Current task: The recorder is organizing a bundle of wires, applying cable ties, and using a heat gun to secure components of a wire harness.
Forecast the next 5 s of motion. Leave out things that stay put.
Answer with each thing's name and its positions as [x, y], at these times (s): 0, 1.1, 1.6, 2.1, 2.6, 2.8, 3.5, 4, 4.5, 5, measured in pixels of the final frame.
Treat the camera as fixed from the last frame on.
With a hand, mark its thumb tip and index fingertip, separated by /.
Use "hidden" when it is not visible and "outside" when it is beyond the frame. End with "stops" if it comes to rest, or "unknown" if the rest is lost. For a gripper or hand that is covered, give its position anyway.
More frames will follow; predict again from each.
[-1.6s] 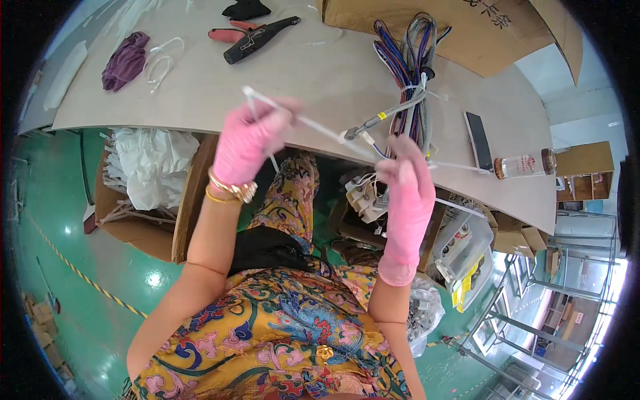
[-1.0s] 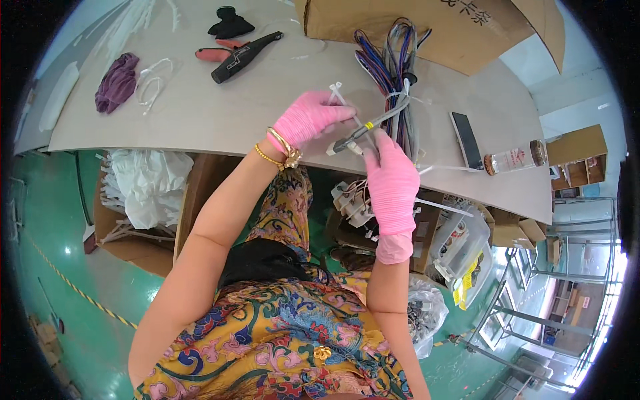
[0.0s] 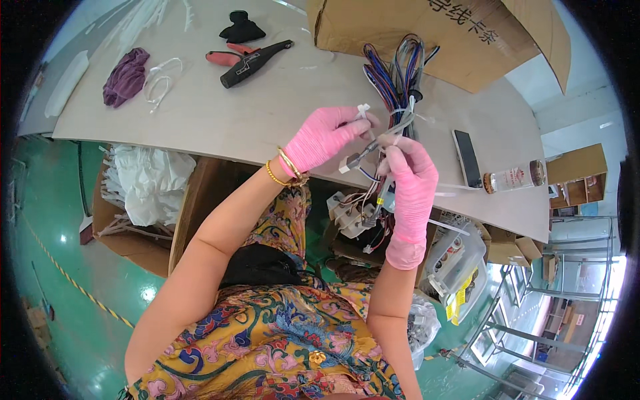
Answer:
multicolored wire harness: [398, 130] [399, 120] [404, 112] [406, 114] [403, 119] [404, 122] [402, 124] [401, 129] stops
white cable tie: [376, 138] [383, 131] [384, 128] [378, 126] [371, 123] [364, 118] [363, 136] [414, 143] [408, 166] [413, 172]
left hand: [369, 126]/[372, 128] [366, 141]/[376, 125] [356, 110]/[363, 111] [362, 97]/[347, 80] [371, 99]/[357, 110] [356, 86]/[345, 98] [358, 108]/[348, 123] [381, 165]/[379, 147] [377, 172]/[370, 160] [378, 180]/[384, 167]
right hand: [393, 149]/[390, 139] [381, 136]/[377, 138] [385, 136]/[389, 127] [380, 135]/[383, 127] [375, 146]/[380, 138] [372, 149]/[378, 143] [371, 155]/[374, 149] [394, 156]/[396, 150] [391, 171]/[394, 164] [402, 177]/[394, 173]

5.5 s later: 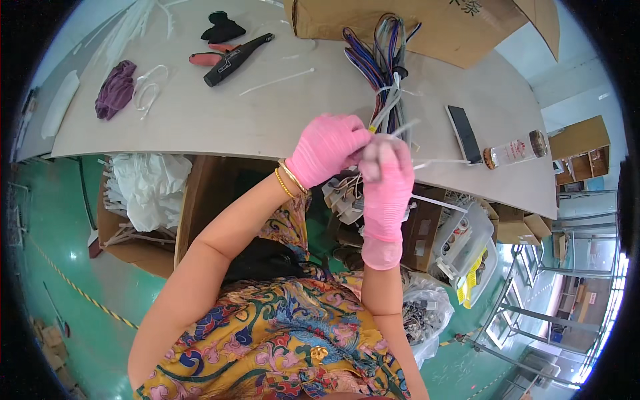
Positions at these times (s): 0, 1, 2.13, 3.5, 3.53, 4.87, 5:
multicolored wire harness: [388, 112] [387, 111] [382, 123] [376, 123] [377, 123] [381, 118] [381, 118]
white cable tie: [398, 132] [317, 116] [312, 105] [347, 149] stops
left hand: [357, 152]/[366, 142] [351, 129]/[338, 143] [325, 107]/[326, 121] [352, 207]/[349, 208] [351, 204]/[345, 203] [302, 69]/[300, 61] [312, 68]/[308, 63]
right hand: [386, 145]/[378, 136] [349, 142]/[352, 131] [334, 166]/[342, 151] [382, 219]/[394, 210] [385, 219]/[395, 211] [423, 236]/[430, 224] [416, 250]/[426, 238]

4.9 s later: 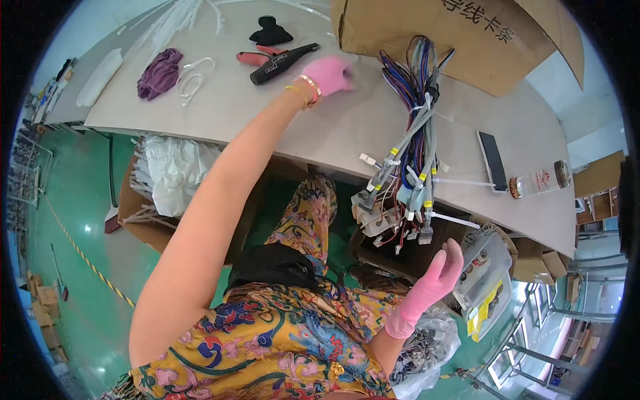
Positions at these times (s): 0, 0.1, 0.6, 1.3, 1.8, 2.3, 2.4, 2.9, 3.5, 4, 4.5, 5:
white cable tie: hidden hidden hidden [361, 175] [362, 179] [377, 184] [379, 185] [367, 183] [369, 185] [364, 181] [368, 185] [378, 190]
light blue tape piece: [408, 197] [408, 197] [408, 197] [408, 197] [408, 197] [408, 197] [408, 197] [408, 197] [410, 207] [513, 114] [454, 129] [454, 129]
left hand: [345, 80]/[344, 73] [355, 81]/[351, 76] [346, 87]/[345, 76] [346, 149]/[345, 143] [366, 177]/[373, 175] [370, 173]/[374, 169] [370, 175]/[377, 170] [377, 203]/[372, 187] [376, 194]/[370, 181] [373, 194]/[367, 183] [375, 193]/[369, 183] [383, 185]/[381, 186]
right hand: [445, 255]/[453, 245] [437, 267]/[448, 256] [360, 204]/[373, 191] [396, 219]/[379, 200] [377, 216]/[366, 213] [417, 225]/[408, 207] [417, 220]/[411, 205] [380, 226]/[386, 214] [421, 214]/[431, 207] [512, 126]/[520, 119] [538, 225]/[544, 207] [382, 220]/[389, 204]

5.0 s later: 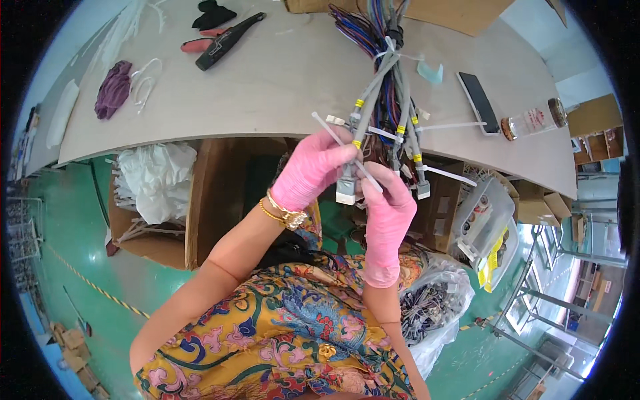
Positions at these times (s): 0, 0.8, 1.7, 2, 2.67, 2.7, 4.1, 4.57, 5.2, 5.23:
white cable tie: [350, 152] [344, 144] [343, 150] [339, 154] [315, 146] [314, 145] [312, 145] [316, 168] [397, 166] [404, 166]
left hand: [354, 146]/[354, 147] [339, 149]/[353, 125] [334, 146]/[335, 142] [330, 153]/[328, 152] [281, 129]/[279, 136] [281, 130]/[279, 137] [340, 161]/[332, 166] [339, 173]/[331, 162] [360, 161]/[368, 167] [361, 161]/[369, 167]
right hand: [362, 184]/[367, 165] [358, 161]/[359, 160] [344, 156]/[351, 146] [341, 164]/[347, 153] [348, 167]/[353, 156] [348, 167]/[352, 156] [356, 168]/[356, 156] [333, 166]/[342, 155] [382, 168]/[376, 163] [386, 167]/[374, 164]

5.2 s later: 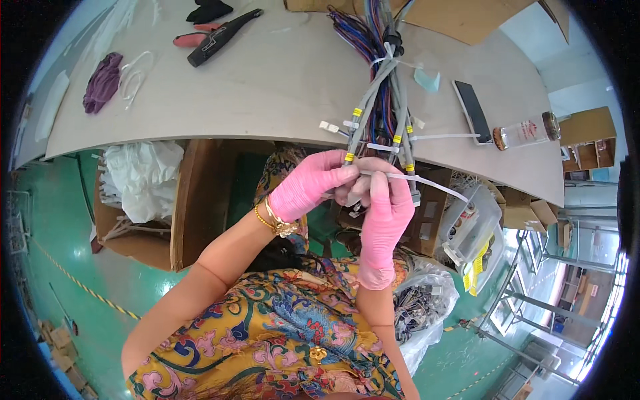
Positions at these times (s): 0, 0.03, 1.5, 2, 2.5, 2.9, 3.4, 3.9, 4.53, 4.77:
multicolored wire harness: [384, 96] [384, 96] [389, 93] [387, 93] [389, 94] [391, 93] [393, 107] [399, 71] [370, 115] [370, 115]
white cable tie: [392, 175] [399, 175] [368, 175] [367, 167] [368, 173] [368, 169] [355, 204] stops
left hand: [355, 168]/[362, 173] [356, 168]/[363, 174] [369, 175]/[370, 178] [353, 154]/[347, 173] [363, 163]/[353, 179] [352, 155]/[340, 178] [400, 82]/[405, 71] [406, 145]/[408, 137] [394, 106]/[408, 84] [223, 50]/[210, 36]
right hand: [377, 176]/[370, 170] [381, 175]/[369, 172] [401, 165]/[395, 189] [407, 155]/[402, 195] [413, 158]/[408, 197] [402, 162]/[398, 191] [449, 135]/[437, 126] [452, 140]/[448, 167] [476, 162]/[465, 145] [486, 211]/[478, 192]

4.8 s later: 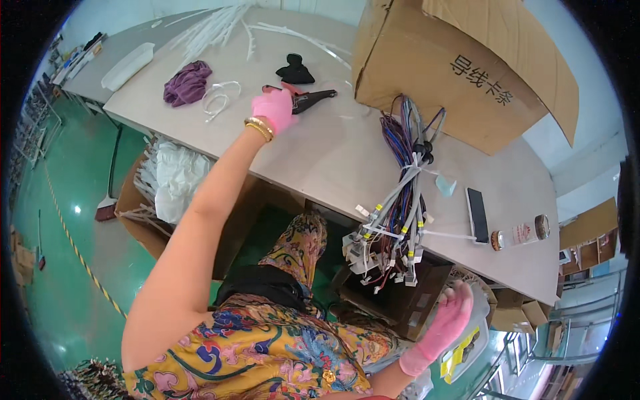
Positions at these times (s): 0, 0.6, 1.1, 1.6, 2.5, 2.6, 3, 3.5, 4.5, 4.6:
multicolored wire harness: [404, 195] [404, 195] [404, 195] [404, 195] [399, 195] [398, 195] [397, 197] [393, 198] [386, 195] [385, 194]
black and red cable tie gun: [303, 101] [399, 226] [404, 349] [396, 348] [406, 353] [405, 349] [410, 327] [418, 318] [395, 316] [394, 317]
left hand: [298, 114]/[291, 97] [342, 258]/[364, 230] [368, 369]/[393, 335] [314, 326]/[328, 323] [410, 263]/[416, 262] [409, 267]/[414, 262] [406, 270]/[411, 266] [403, 268]/[411, 254] [380, 240]/[392, 242] [380, 241]/[392, 241]
right hand: [469, 295]/[466, 280] [358, 279]/[430, 261] [417, 343]/[431, 331] [385, 333]/[395, 322] [382, 359]/[391, 336] [379, 353]/[386, 332] [390, 334]/[389, 313] [407, 335]/[395, 311] [372, 329]/[371, 308] [369, 328]/[369, 310]

